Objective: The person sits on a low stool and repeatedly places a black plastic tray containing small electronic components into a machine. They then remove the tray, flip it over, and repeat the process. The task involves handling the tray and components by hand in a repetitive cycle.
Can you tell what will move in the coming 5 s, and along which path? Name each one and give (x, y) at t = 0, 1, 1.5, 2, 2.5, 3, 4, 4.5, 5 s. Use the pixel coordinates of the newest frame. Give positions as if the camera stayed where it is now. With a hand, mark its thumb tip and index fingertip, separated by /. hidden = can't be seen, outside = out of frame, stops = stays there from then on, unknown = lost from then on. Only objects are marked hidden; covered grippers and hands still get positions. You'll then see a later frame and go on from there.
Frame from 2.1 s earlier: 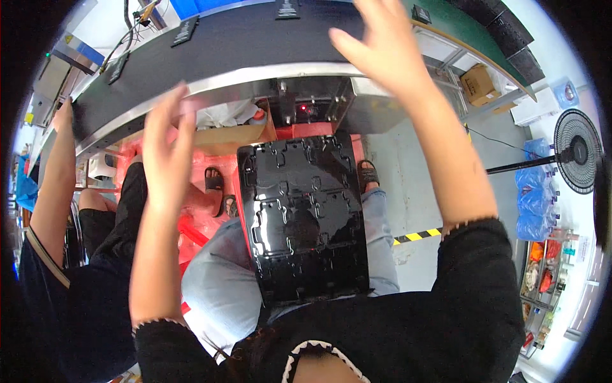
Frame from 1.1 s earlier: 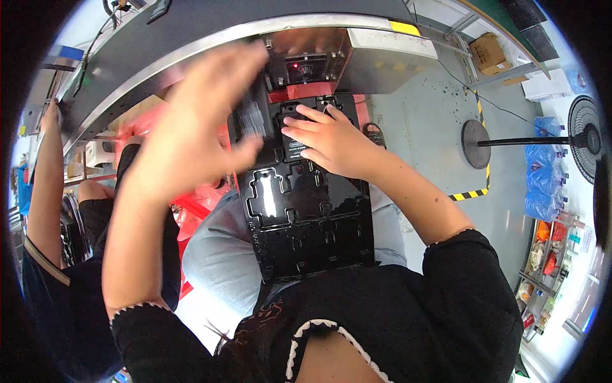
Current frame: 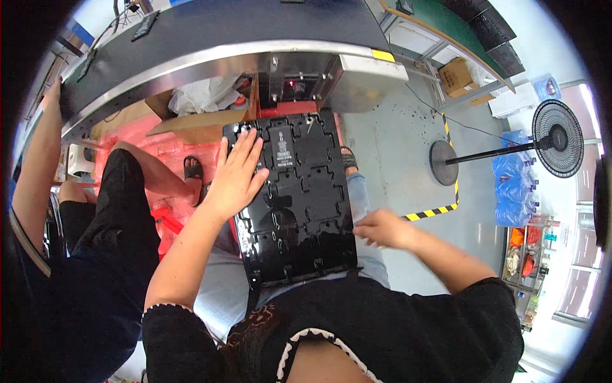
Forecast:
black phone battery: (293, 2) (317, 145) (309, 143) stops
black phone battery: (145, 25) (205, 25) (244, 31) (252, 209) (261, 204) stops
black phone battery: hidden hidden hidden hidden (94, 60) outside (292, 198) (295, 202) (288, 199)
black phone battery: hidden hidden hidden (143, 26) outside outside (323, 190) stops
black phone battery: hidden hidden hidden hidden hidden (135, 27) hidden hidden outside
left hand: (262, 171)/(259, 138) (232, 13)/outside (258, 46)/(250, 4) (264, 233)/(259, 190) (269, 222)/(261, 190) (228, 7)/outside (286, 218)/(296, 171) (284, 219)/(289, 178) (325, 232)/(328, 194)
right hand: (356, 223)/(359, 216) (322, 166)/(307, 128) (312, 165)/(305, 135) (314, 148)/(305, 114) (264, 179)/(248, 149) (337, 9)/outside (327, 213)/(310, 175) (358, 133)/(351, 116) (323, 15)/outside

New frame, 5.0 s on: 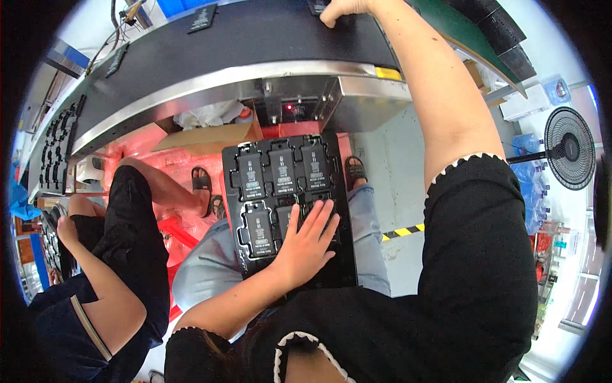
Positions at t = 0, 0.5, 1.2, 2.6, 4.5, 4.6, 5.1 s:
black phone battery: (318, 6) outside (342, 216) (308, 273) hidden hidden hidden
black phone battery: hidden hidden hidden hidden (284, 10) (284, 10) (342, 3)
left hand: (331, 254)/(336, 218) (328, 233)/(332, 200) (317, 94)/(306, 37) (305, 293)/(308, 263) (239, 199)/(239, 192) (237, 210)/(237, 203) (229, 21)/outside
right hand: (332, 26)/outside (355, 11)/outside (361, 244)/(350, 176) unknown

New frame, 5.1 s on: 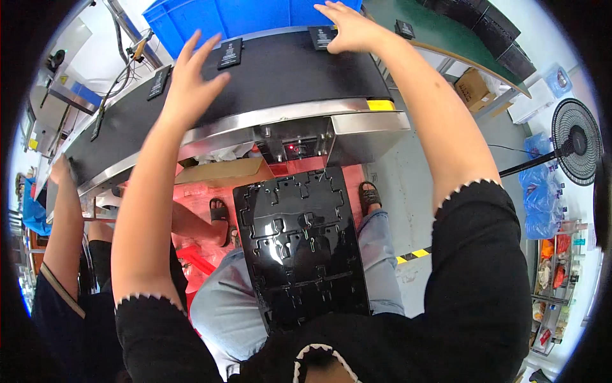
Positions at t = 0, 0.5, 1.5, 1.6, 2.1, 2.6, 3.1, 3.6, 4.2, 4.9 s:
black phone battery: (322, 38) (301, 179) (294, 208) stops
black phone battery: (159, 82) (218, 57) (310, 39) (308, 37) (326, 204) (317, 201) stops
black phone battery: hidden hidden (180, 72) (180, 72) (199, 127) (232, 199) (271, 267) stops
black phone battery: hidden hidden (113, 117) (113, 117) (113, 117) (113, 117) (176, 78) (257, 51) (319, 245) (329, 250)
black phone battery: hidden hidden hidden hidden hidden hidden hidden (133, 103) (164, 97) (203, 92)
left hand: (221, 71)/(220, 33) (263, 73)/(240, 29) (298, 225)/(295, 189) (293, 226)/(291, 188) (230, 51)/(224, 28) (274, 65)/(257, 44) (279, 291)/(275, 251) (274, 273)/(270, 242) (192, 74)/(190, 54) (216, 104)/(202, 74)
right hand: (328, 43)/(320, 7) (315, 203)/(292, 146) (318, 43)/(301, 10) (317, 51)/(300, 28) (337, 218)/(315, 185) (320, 223)/(312, 197) (331, 224)/(339, 187) (260, 54)/(250, 9) (325, 258)/(289, 209) (341, 274)/(326, 261)

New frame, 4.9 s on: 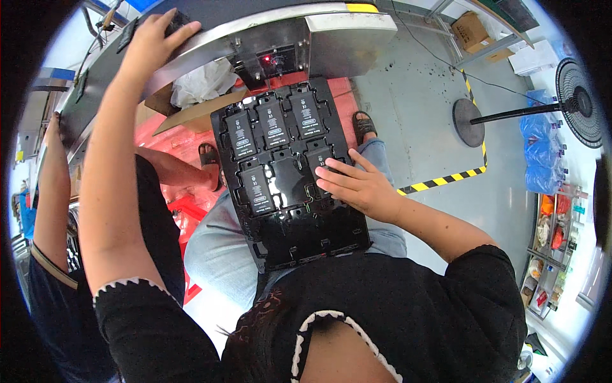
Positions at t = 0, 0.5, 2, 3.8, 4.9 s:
black phone battery: (177, 24) (292, 177) stops
black phone battery: (126, 36) (126, 36) (306, 227) (307, 232) (307, 232)
black phone battery: hidden (101, 64) hidden (278, 238) (273, 234)
left hand: (192, 33)/(176, 11) (298, 192)/(292, 158) outside (288, 264)/(273, 223) (282, 236)/(270, 212)
right hand: (337, 198)/(319, 183) (346, 183)/(326, 172) (320, 241)/(291, 213) (295, 73)/(264, 15) (342, 180)/(340, 160)

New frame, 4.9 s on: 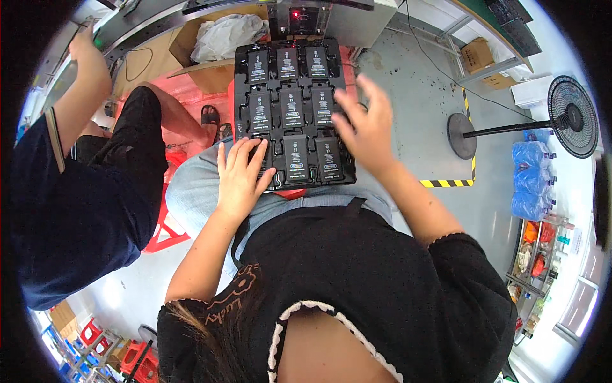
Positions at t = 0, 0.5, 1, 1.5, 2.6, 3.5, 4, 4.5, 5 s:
black plastic tray: hidden (291, 4) (305, 57) (309, 88) (249, 109) (296, 112) (303, 116) (299, 114) (298, 114)
black phone battery: hidden hidden hidden hidden hidden hidden hidden (274, 78) (279, 66)
left hand: (269, 171)/(264, 139) (286, 164)/(289, 135) (297, 169)/(299, 149) (222, 118)/(233, 109) (172, 129)/(192, 124) (245, 129)/(243, 118) (251, 143)/(251, 133) (254, 136)/(254, 117) (253, 133)/(256, 113)
right hand: (338, 115)/(339, 91) (346, 22)/(332, 4) (324, 25)/outside (363, 58)/(360, 70) (318, 154)/(324, 126) (334, 119)/(354, 92) (306, 41)/(292, 7) (269, 92)/(257, 51) (278, 83)/(258, 42)

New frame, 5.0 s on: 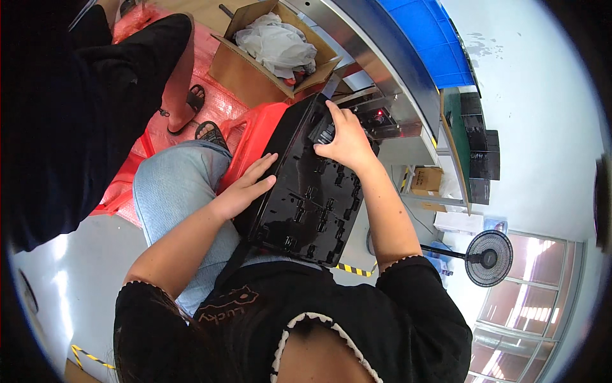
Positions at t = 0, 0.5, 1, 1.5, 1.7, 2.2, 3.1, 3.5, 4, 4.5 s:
black phone battery: (325, 132) (344, 128) (362, 148) (354, 158) (347, 158) (354, 158) (368, 157) stops
black phone battery: hidden (323, 128) (343, 142) (334, 143) hidden hidden (342, 145) (350, 143) stops
black phone battery: hidden hidden hidden hidden (454, 12) (454, 12) (401, 14) (498, 70) (342, 186) (338, 186)
left hand: (273, 179)/(276, 156) (284, 171)/(278, 134) (333, 156)/(345, 128) (332, 155)/(338, 135) (327, 153)/(334, 135) (327, 160)/(333, 146) (338, 164)/(347, 154) (372, 11)/(394, 3) (376, 16)/outside (394, 48)/(410, 33)
right hand: (317, 148)/(330, 99) (331, 146)/(349, 102) (348, 164)/(373, 127) (344, 167)/(354, 149) (342, 168)/(351, 146) (330, 168)/(342, 154) (374, 20)/(390, 7) (436, 73)/(434, 64) (336, 182)/(332, 168) (319, 181)/(328, 166)

